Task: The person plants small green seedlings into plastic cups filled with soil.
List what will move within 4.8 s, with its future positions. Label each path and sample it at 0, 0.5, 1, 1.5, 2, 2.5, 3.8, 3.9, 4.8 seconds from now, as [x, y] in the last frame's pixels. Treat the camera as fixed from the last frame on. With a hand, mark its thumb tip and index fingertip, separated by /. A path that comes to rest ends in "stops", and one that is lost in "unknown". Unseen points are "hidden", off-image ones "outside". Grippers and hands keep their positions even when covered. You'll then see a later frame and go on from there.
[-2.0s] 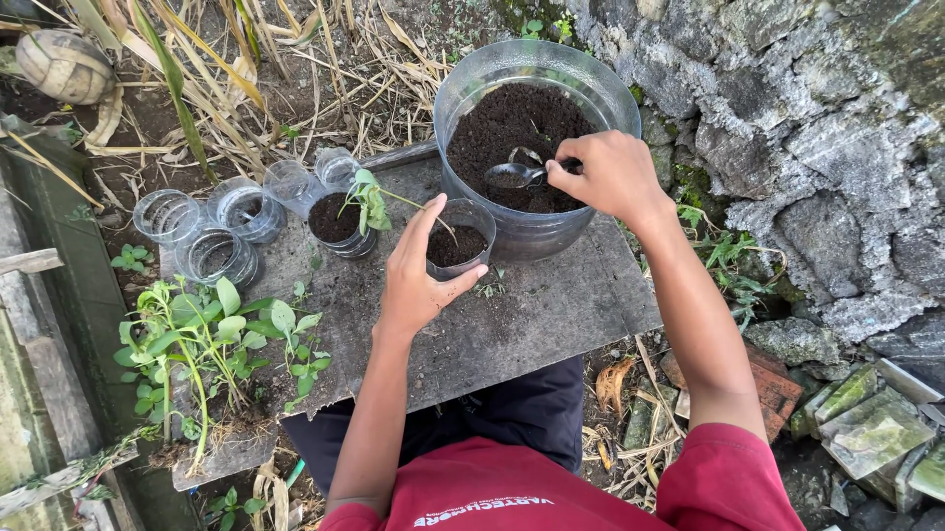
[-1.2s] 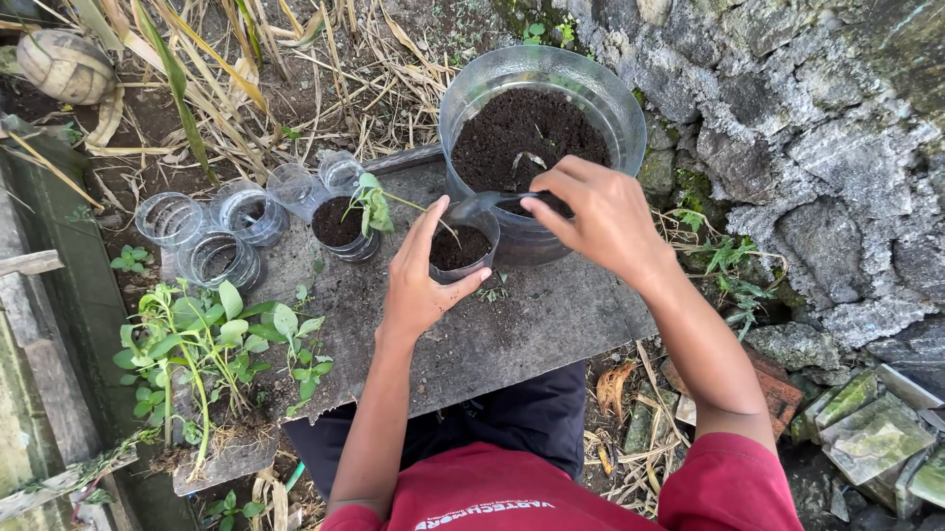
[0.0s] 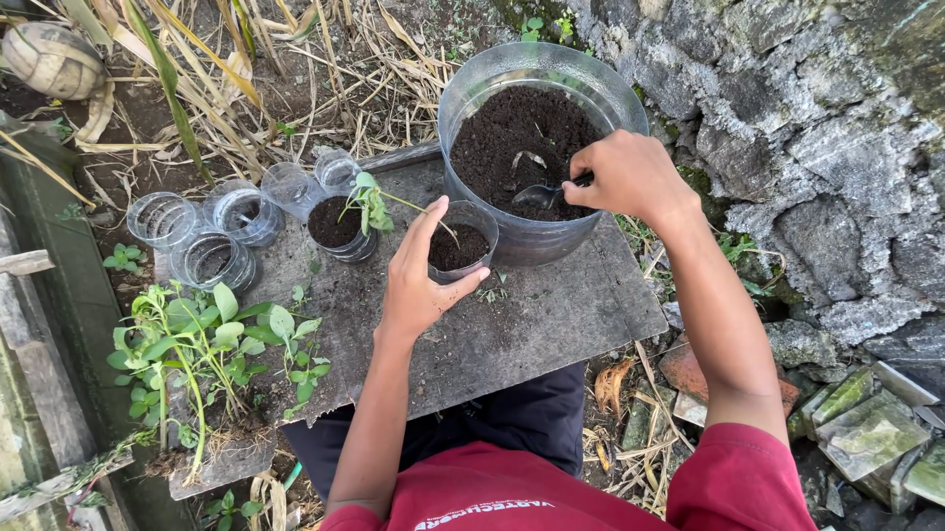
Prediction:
metal spoon: [554, 192] [553, 176] [520, 199] [495, 224] [545, 169] [549, 181] [552, 194] stops
right hand: [570, 189]/[577, 180] [577, 174]/[584, 168] [550, 192]/[558, 194] [519, 225]/[527, 209] [572, 165]/[579, 157] [567, 171]/[580, 169] [562, 182]/[581, 183] stops

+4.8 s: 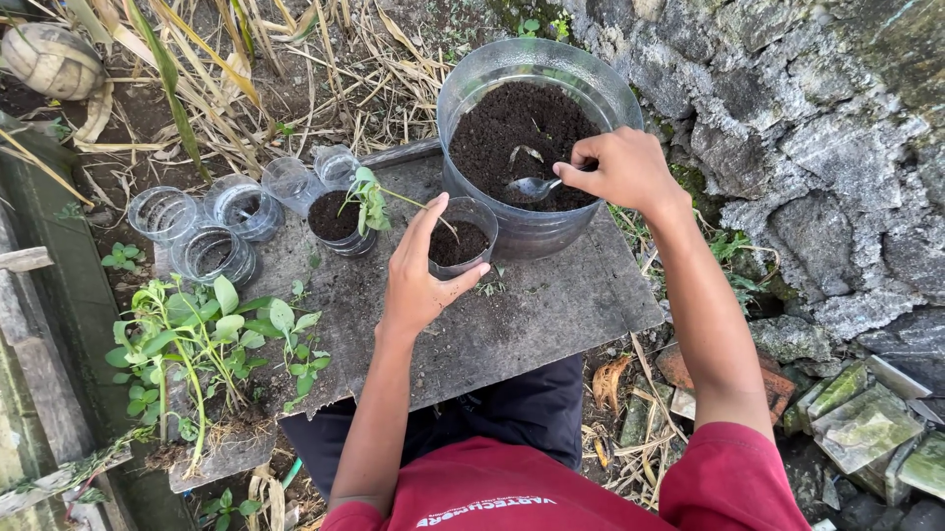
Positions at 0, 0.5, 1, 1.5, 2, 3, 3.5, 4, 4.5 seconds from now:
metal spoon: [548, 184] [539, 179] [515, 198] [500, 212] [523, 175] [549, 171] [547, 192] [543, 183] [527, 178]
right hand: [561, 175]/[581, 177] [552, 166]/[573, 175] [525, 183]/[551, 187] [519, 196]/[545, 186] [537, 174]/[557, 151] [580, 168]/[580, 160] [569, 186]/[575, 176] [569, 180]/[574, 170] [559, 175]/[562, 167]

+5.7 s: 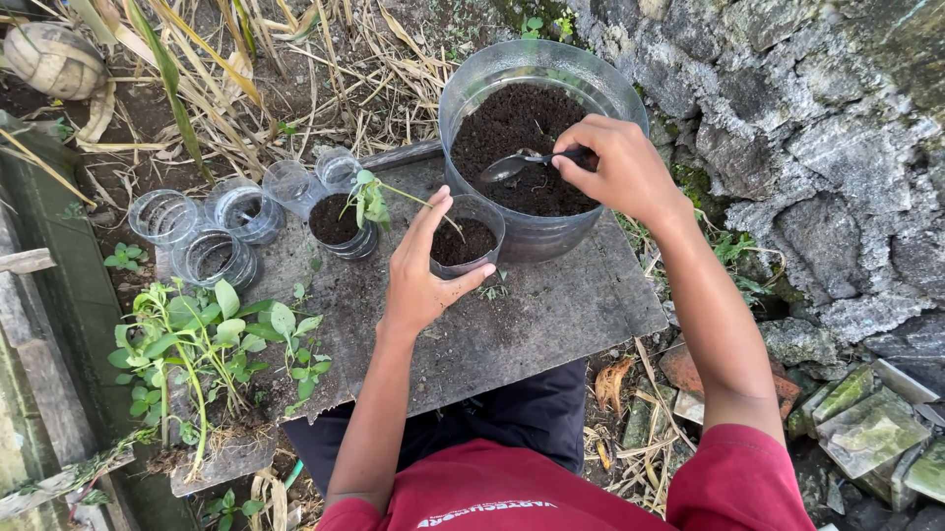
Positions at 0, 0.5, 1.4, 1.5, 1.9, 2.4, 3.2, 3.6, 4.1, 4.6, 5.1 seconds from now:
metal spoon: [529, 161] [538, 179] [542, 151] [544, 154] [549, 175] [545, 186] [537, 172] [535, 182] [533, 186] [535, 183] [525, 181]
right hand: [562, 163]/[563, 149] [562, 179]/[559, 172] [571, 155]/[562, 149] [573, 157]/[566, 152] [572, 176]/[566, 172] [566, 187]/[568, 181] [563, 173]/[562, 169] [561, 178]/[562, 174] [560, 185]/[562, 180] [562, 177]/[563, 173] [557, 178]/[558, 174]

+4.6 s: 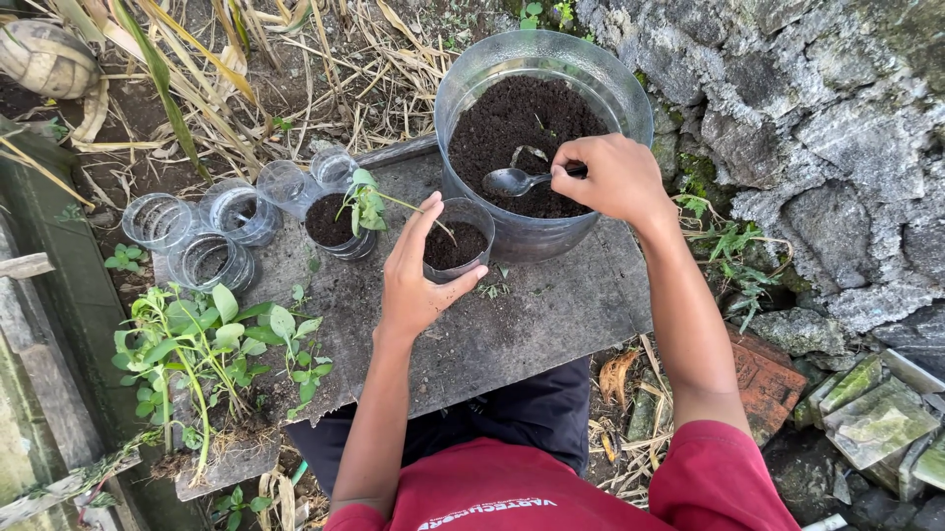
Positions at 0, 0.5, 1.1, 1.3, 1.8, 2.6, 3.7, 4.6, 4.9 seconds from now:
metal spoon: [532, 180] [521, 179] [542, 157] [546, 170] [548, 186] [545, 161] [534, 159] [540, 182] [537, 181]
right hand: [559, 173]/[560, 169] [553, 175]/[555, 171] [573, 157]/[571, 148] [574, 163]/[574, 158] [572, 175]/[574, 168] [575, 157]/[576, 150] [560, 159]/[556, 148] [561, 179]/[559, 167] [561, 178]/[561, 170]

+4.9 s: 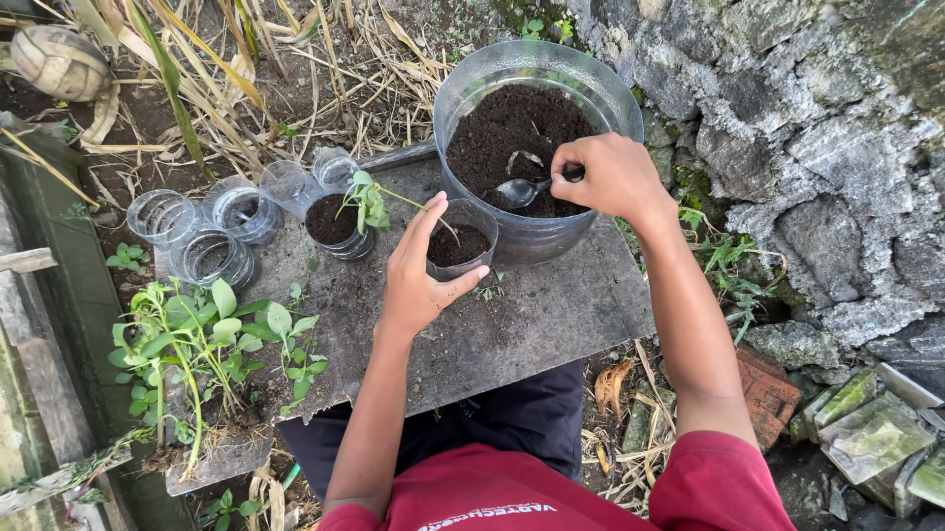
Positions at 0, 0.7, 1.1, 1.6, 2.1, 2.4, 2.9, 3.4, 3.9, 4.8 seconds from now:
metal spoon: [537, 187] [532, 173] [503, 200] [534, 158] [545, 186] [544, 196] [545, 197] [540, 175] [488, 203] [553, 190]
right hand: [561, 185]/[561, 178] [560, 169]/[559, 162] [538, 193]/[538, 181] [566, 161]/[565, 148] [567, 179]/[572, 171] [567, 191]/[570, 181] [567, 186]/[571, 180] [570, 171]/[572, 166] [533, 196]/[537, 184] [578, 182]/[574, 173]

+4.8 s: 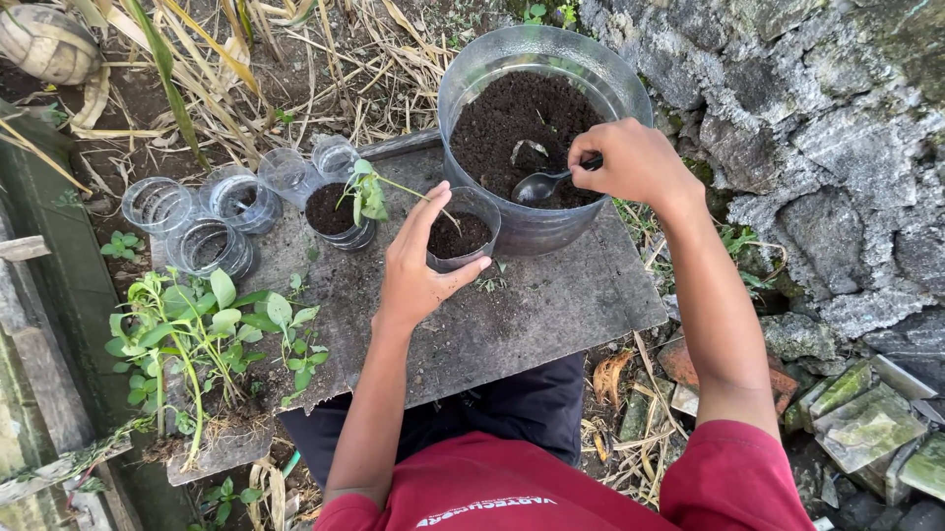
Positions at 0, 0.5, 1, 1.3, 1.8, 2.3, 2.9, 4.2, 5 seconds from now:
metal spoon: [555, 180] [560, 186] [559, 186] [556, 181] [546, 174] [498, 196] [532, 157] [545, 190] [541, 169]
right hand: [581, 173]/[576, 164] [580, 181]/[581, 172] [580, 180]/[583, 172] [580, 174]/[581, 169] [575, 166]/[579, 159] [538, 194]/[536, 182] [565, 160]/[566, 148] [570, 184]/[559, 178] [570, 165]/[563, 158]

